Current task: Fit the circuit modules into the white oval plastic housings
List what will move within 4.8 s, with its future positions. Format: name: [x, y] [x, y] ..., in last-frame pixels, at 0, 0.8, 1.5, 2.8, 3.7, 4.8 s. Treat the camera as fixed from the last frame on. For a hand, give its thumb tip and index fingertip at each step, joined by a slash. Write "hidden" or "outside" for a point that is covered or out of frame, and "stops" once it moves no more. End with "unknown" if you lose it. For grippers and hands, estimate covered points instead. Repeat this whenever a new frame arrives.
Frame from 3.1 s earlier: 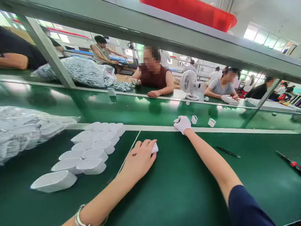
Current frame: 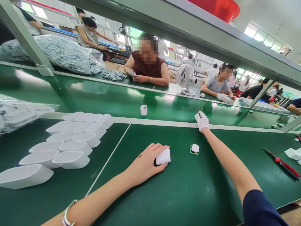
white oval plastic housing: [163, 157] [164, 153] [171, 166] [172, 167] [184, 162] [183, 167]
circuit module with white cap: [195, 149] [194, 155] [183, 167] [183, 168] stops
white housing with fitted module: [198, 117] [187, 117] stops
left hand: [165, 162]/[170, 150] [169, 161]/[169, 147] [171, 169]/[178, 159] [173, 172]/[180, 159] [189, 179]/[185, 154] [185, 173]/[184, 164]
right hand: [194, 115]/[194, 113] [195, 159]/[192, 153] [185, 172]/[179, 165] [184, 179]/[178, 168] [181, 176]/[185, 156] [183, 176]/[179, 162]

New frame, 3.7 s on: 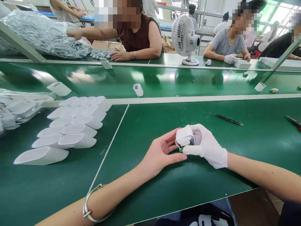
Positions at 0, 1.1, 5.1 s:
white oval plastic housing: [184, 136] [184, 142] [176, 84]
circuit module with white cap: [274, 90] [274, 90] [206, 97]
left hand: [189, 154]/[186, 129] [186, 147]/[186, 138] [148, 120]/[142, 129]
right hand: [180, 151]/[186, 131] [183, 151]/[180, 137] [204, 99]/[204, 98]

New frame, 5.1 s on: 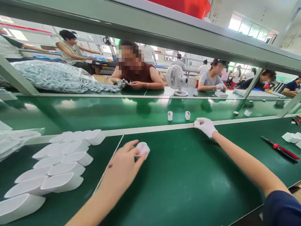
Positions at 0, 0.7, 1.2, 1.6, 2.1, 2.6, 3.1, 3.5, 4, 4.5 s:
white oval plastic housing: [142, 149] [163, 164] [166, 169] [168, 172] [169, 172] [170, 172] [171, 172] [169, 169] [169, 172] [170, 173]
circuit module with white cap: [196, 124] [192, 158] [176, 169] [176, 172] [175, 173] [177, 174] [178, 173] [178, 172] [177, 173] [177, 175]
left hand: [145, 152]/[138, 161] [169, 175]/[168, 157] [167, 173]/[173, 161] [167, 175]/[175, 163] [166, 176]/[176, 164] [171, 178]/[177, 163] [171, 177]/[178, 164] [169, 174]/[176, 160] [169, 174]/[177, 163] [170, 176]/[177, 163]
right hand: [194, 126]/[194, 125] [195, 166]/[191, 154] [181, 176]/[175, 164] [181, 179]/[172, 171] [179, 180]/[173, 177] [176, 179]/[170, 182] [180, 181]/[171, 172] [183, 182]/[180, 167] [182, 182]/[174, 178] [179, 182]/[173, 185]

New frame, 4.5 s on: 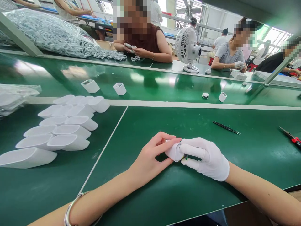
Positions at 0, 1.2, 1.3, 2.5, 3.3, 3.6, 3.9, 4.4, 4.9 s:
white oval plastic housing: [173, 151] [178, 147] [178, 148] [181, 153] [197, 95] [173, 91] stops
circuit module with white cap: [181, 154] [180, 151] [180, 151] [180, 150] [203, 96] hidden hidden hidden hidden
white oval plastic housing: hidden hidden hidden hidden hidden hidden hidden [135, 126] [159, 135]
circuit module with white cap: [205, 95] [205, 95] [205, 95] [205, 95] [205, 95] [205, 95] [205, 95] [148, 109] [185, 130]
left hand: [173, 153]/[182, 142] [181, 160]/[177, 133] [181, 159]/[176, 133] [182, 154]/[186, 148] [117, 110]/[115, 105] [113, 112]/[117, 118] [137, 132]/[139, 116] [140, 136]/[141, 115] [166, 141]/[156, 121]
right hand: [182, 162]/[176, 164] [182, 166]/[180, 133] [181, 174]/[180, 132] [179, 155]/[178, 146] [198, 97]/[199, 100] [173, 98]/[170, 93] [140, 98]/[146, 85] [154, 111]/[157, 106] [183, 137]/[190, 116]

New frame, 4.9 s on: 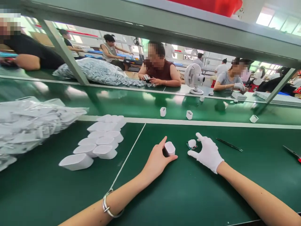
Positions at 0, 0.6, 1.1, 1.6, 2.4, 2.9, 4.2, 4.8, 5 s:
white oval plastic housing: [170, 148] [178, 156] [175, 157] [175, 159] [176, 164] stops
circuit module with white cap: [192, 144] [191, 153] [190, 152] [185, 163] [186, 160] hidden [187, 158] stops
left hand: [176, 154]/[168, 136] [179, 162]/[184, 145] [180, 162]/[182, 144] [176, 162]/[177, 144] [178, 168]/[184, 157] stops
right hand: [190, 151]/[196, 133] [194, 163]/[189, 151] [193, 164]/[190, 149] [189, 175]/[185, 160] [189, 170]/[184, 161] unknown

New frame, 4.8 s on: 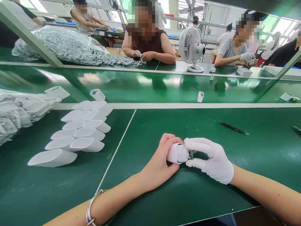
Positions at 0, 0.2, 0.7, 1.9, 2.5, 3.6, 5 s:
white oval plastic housing: [174, 153] [174, 153] [174, 153] [175, 149] [175, 151] [176, 152] [185, 145]
circuit module with white cap: [184, 153] [184, 153] [184, 153] [199, 138] [187, 152] [188, 153] [186, 149]
left hand: [175, 160]/[184, 146] [176, 160]/[184, 146] [176, 160]/[184, 146] [173, 157]/[182, 143] [177, 155]/[185, 143] [177, 153]/[186, 143] [187, 157]/[185, 135]
right hand: [188, 164]/[185, 147] [188, 163]/[184, 149] [188, 163]/[184, 149] [201, 144]/[197, 135] [193, 158]/[185, 145] [194, 158]/[184, 150] [190, 159]/[189, 137]

